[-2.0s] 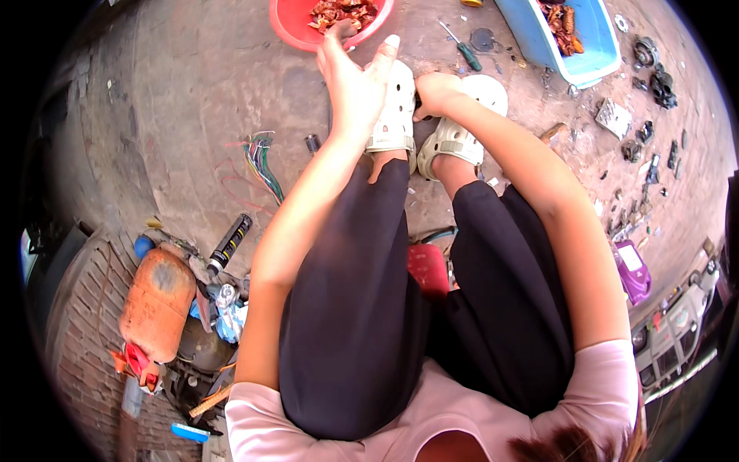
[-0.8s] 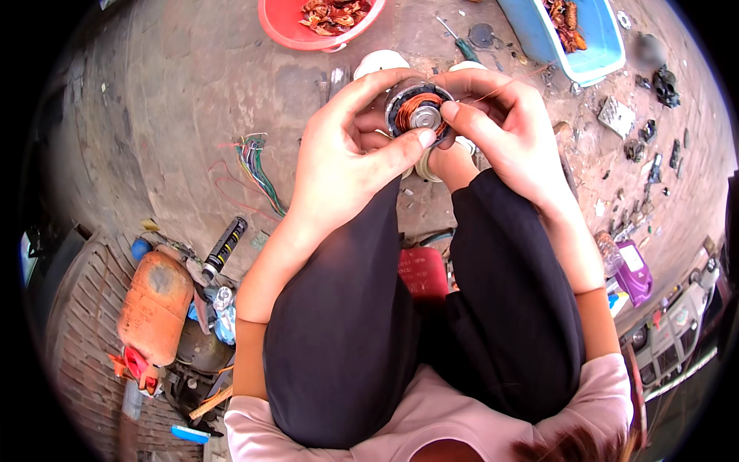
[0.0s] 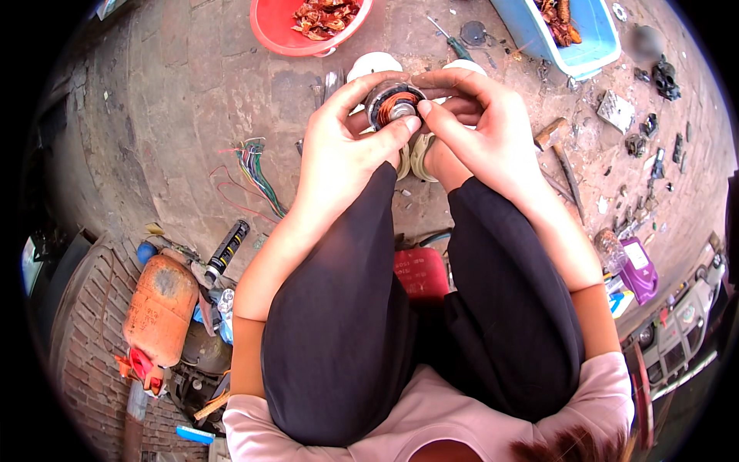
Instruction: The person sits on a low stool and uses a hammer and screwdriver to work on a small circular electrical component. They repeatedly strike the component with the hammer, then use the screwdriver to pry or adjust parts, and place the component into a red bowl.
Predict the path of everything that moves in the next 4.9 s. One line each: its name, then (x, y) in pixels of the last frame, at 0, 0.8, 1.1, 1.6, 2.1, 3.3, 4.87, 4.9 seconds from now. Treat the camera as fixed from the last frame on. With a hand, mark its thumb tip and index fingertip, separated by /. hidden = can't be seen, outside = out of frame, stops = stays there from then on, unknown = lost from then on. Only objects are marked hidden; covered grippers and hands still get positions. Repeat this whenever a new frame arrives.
round metal component with copper coil: (396, 107) (396, 111) (383, 114) (373, 107) (349, 115) (358, 117) (350, 120) (350, 120)
dark green-handled screwdriver: (454, 44) (454, 44) (454, 44) (496, 40) (433, 124) (421, 126) (415, 131) (414, 132)
left hand: (415, 118)/(402, 80) (411, 126)/(400, 87) (394, 119)/(393, 91) (364, 87)/(375, 76) (334, 83)/(355, 87) (353, 87)/(354, 87) (336, 88)/(348, 98) (336, 88)/(348, 98)
right hand: (425, 109)/(422, 87) (448, 96)/(439, 85) (467, 54)/(481, 53) (491, 46)/(511, 44) (478, 133)/(465, 101) (433, 132)/(422, 109) (413, 142)/(424, 123) (414, 142)/(424, 123)

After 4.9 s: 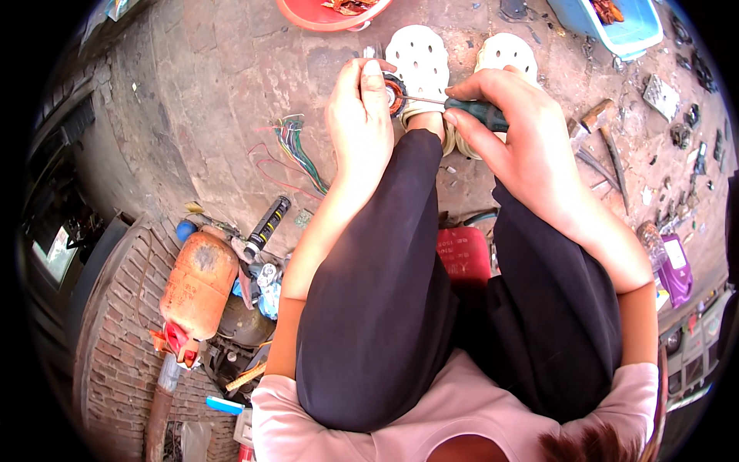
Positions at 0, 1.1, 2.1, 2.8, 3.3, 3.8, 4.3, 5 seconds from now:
round metal component with copper coil: (389, 95) (384, 95) (368, 94) (346, 101) (353, 100) (359, 97) (377, 99) (378, 97)
dark green-handled screwdriver: (457, 106) (449, 111) (429, 113) (412, 117) (410, 106) (419, 81) (407, 76) (403, 84)
left hand: (372, 62)/(386, 72) (367, 67)/(378, 69) (344, 67)/(362, 73) (319, 82)/(342, 84) (320, 79)/(352, 80) (324, 77)/(350, 74) (352, 74)/(367, 72) (356, 72)/(373, 71)
right hand: (457, 118)/(468, 98) (444, 121)/(461, 105) (430, 130)/(446, 117) (409, 129)/(426, 126) (409, 114)/(422, 109) (410, 108)/(419, 82) (399, 99)/(404, 76) (399, 104)/(399, 81)

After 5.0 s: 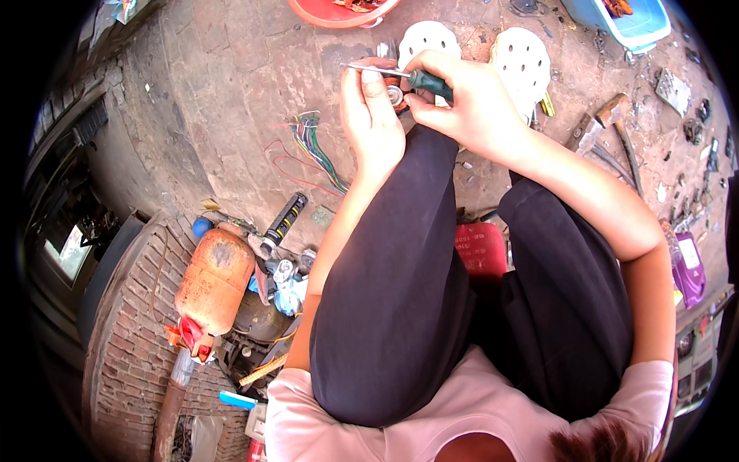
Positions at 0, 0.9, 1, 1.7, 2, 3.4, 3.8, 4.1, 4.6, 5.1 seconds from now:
round metal component with copper coil: (393, 92) (392, 87) (394, 86) (466, 35) (471, 42) (478, 52) stops
dark green-handled screwdriver: (417, 79) (434, 69) (452, 57) (505, 26) (543, 33) hidden hidden (594, 276) stops
left hand: (370, 67)/(387, 66) (366, 67)/(375, 66) (368, 66)/(377, 65) (474, 35)/(469, 19) (470, 38)/(472, 20) (470, 28)/(450, 6) unknown
right hand: (414, 99)/(413, 76) (429, 89)/(426, 68) (438, 76)/(439, 52) (495, 37)/(503, 21) (537, 33)/(544, 25) outside (593, 114)/(514, 101) unknown

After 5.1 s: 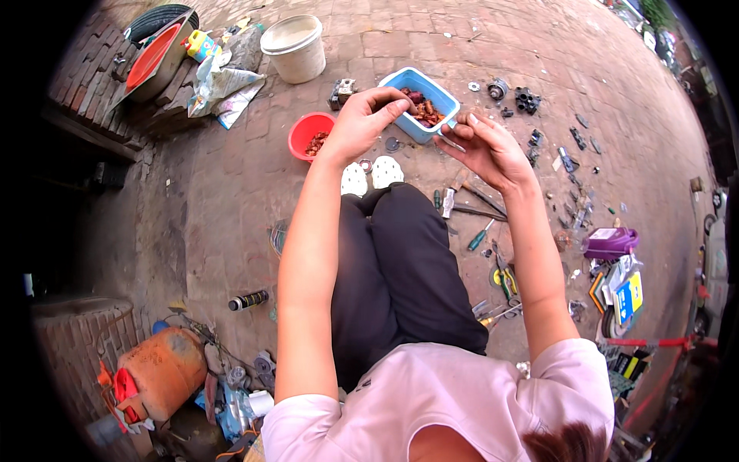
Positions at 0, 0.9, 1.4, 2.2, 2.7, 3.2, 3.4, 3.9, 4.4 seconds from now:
left hand: (406, 104)/(410, 106) (397, 123)/(398, 131) (382, 131)/(382, 138) (385, 98)/(389, 99) (387, 121)/(391, 125) (377, 120)/(380, 119) (370, 118)/(372, 115) (373, 132)/(374, 135) (368, 148)/(365, 150)
right hand: (474, 114)/(457, 115) (422, 126)/(415, 121) (399, 150)/(386, 154) (439, 68)/(430, 61) (418, 77)/(405, 75) (422, 80)/(408, 77) (414, 85)/(401, 82) (417, 88)/(406, 82) (444, 87)/(438, 82)

